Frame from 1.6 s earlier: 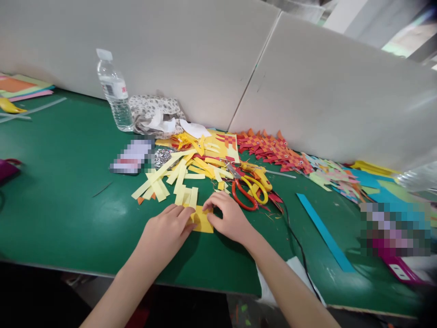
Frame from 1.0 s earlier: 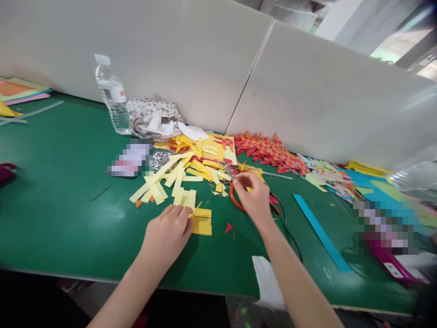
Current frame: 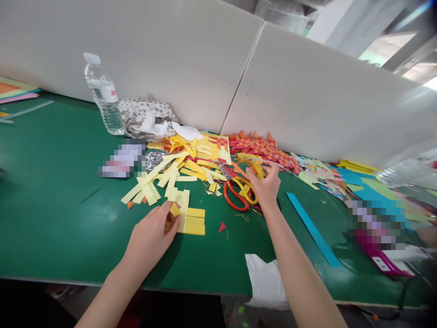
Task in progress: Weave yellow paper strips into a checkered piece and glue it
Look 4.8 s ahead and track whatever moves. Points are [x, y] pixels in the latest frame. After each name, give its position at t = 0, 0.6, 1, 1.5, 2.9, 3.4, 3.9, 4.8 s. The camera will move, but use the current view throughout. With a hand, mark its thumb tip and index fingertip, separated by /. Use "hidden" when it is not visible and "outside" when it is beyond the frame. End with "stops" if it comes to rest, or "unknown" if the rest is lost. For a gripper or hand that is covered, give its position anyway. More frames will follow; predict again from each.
yellow hot glue gun: [253, 162] [208, 191] [206, 191] [220, 172] [206, 191] stops
right hand: [249, 170]/[262, 162] [216, 199]/[212, 180] [214, 199]/[210, 181] [224, 183]/[228, 166] [217, 197]/[217, 177] [217, 199]/[215, 181] [216, 200]/[216, 180] [217, 201]/[218, 176]

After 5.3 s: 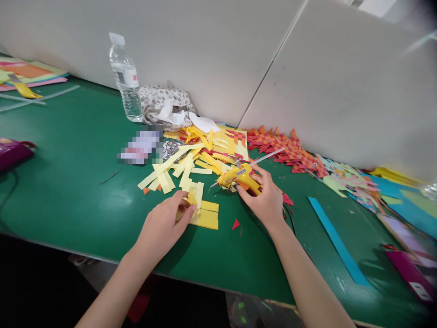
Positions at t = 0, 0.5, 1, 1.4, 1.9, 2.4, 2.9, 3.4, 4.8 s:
left hand: [192, 206]/[191, 201] [191, 204]/[190, 203] [189, 203]/[188, 204] [190, 203]/[189, 204] [190, 203]/[189, 204] [189, 204]/[188, 204] [189, 204]/[188, 204] [190, 201]/[190, 206] [191, 212]/[194, 213]
right hand: [241, 186]/[253, 166] [243, 184]/[255, 168] [235, 191]/[225, 182] [215, 202]/[203, 194] [219, 196]/[214, 189] [213, 203]/[202, 198] [219, 200]/[222, 188] [224, 192]/[221, 183] [216, 217]/[210, 221]

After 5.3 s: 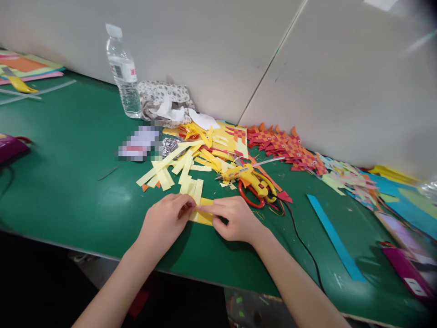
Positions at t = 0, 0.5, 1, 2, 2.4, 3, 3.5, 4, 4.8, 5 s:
yellow hot glue gun: [242, 173] [242, 173] [242, 173] [242, 173] [242, 173] [241, 173] [229, 174] [223, 177] stops
left hand: [188, 208]/[193, 209] [188, 209]/[193, 209] [190, 208]/[193, 209] [186, 210]/[192, 209] [186, 210]/[191, 196] [188, 210]/[195, 209] stops
right hand: [217, 216]/[202, 214] [217, 215]/[204, 215] [218, 215]/[201, 206] [205, 201]/[202, 178] [207, 207]/[197, 203] [243, 181]/[253, 170] [235, 183]/[244, 170] [231, 186]/[236, 179] [230, 186]/[240, 187] [230, 187]/[240, 187]

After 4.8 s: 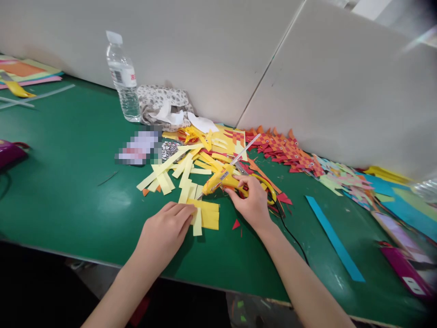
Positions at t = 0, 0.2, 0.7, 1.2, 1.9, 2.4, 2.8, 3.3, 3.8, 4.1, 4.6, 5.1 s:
yellow hot glue gun: [221, 179] [223, 181] [221, 180] [222, 182] [223, 179] [233, 177] [236, 178] stops
left hand: [189, 215]/[195, 212] [189, 215]/[195, 212] [189, 215]/[195, 213] [189, 215]/[195, 212] [190, 215]/[195, 213] [187, 214]/[191, 208] [189, 217]/[196, 213] [189, 218]/[197, 213] [188, 217]/[197, 211] [187, 219]/[198, 210] [186, 218]/[198, 211] [181, 202]/[183, 192]
right hand: [230, 189]/[240, 190] [230, 190]/[240, 190] [229, 189]/[237, 190] [229, 190]/[235, 194] [230, 188]/[235, 193] [236, 184]/[242, 188] [221, 208]/[211, 206] [212, 212]/[201, 211] [209, 211]/[200, 210] [210, 210]/[199, 206] [208, 212]/[199, 209] [208, 215]/[200, 212]

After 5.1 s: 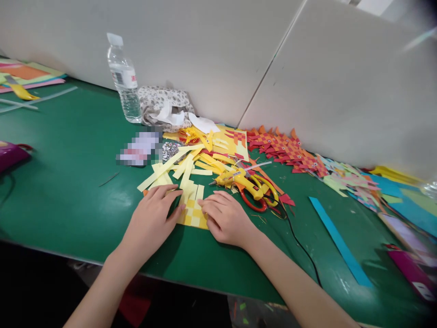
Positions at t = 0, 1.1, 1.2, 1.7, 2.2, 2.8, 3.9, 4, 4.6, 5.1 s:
yellow hot glue gun: [238, 179] [236, 179] [236, 177] [216, 175] [211, 179] stops
left hand: [181, 203]/[183, 193] [176, 211]/[185, 209] stops
right hand: [208, 216]/[200, 214] [240, 187]/[248, 174] [241, 186]/[251, 174] [225, 187]/[234, 175] [222, 188]/[229, 183] [224, 188]/[230, 184] [225, 189]/[230, 186] [225, 189]/[229, 186] [225, 189]/[226, 188] [228, 190]/[226, 193]

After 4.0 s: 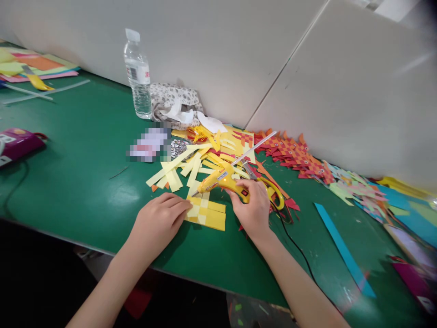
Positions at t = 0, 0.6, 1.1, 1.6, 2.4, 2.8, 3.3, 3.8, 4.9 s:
yellow hot glue gun: [219, 179] [220, 178] [219, 180] [219, 179] [221, 179] [222, 174] [235, 171] [242, 178] [242, 178]
right hand: [232, 189]/[236, 187] [232, 190]/[234, 189] [235, 191]/[234, 194] [236, 191]/[234, 194] [236, 190]/[235, 194] [232, 190]/[237, 191] [235, 186]/[247, 185] [224, 195]/[227, 189] [220, 206]/[213, 203]

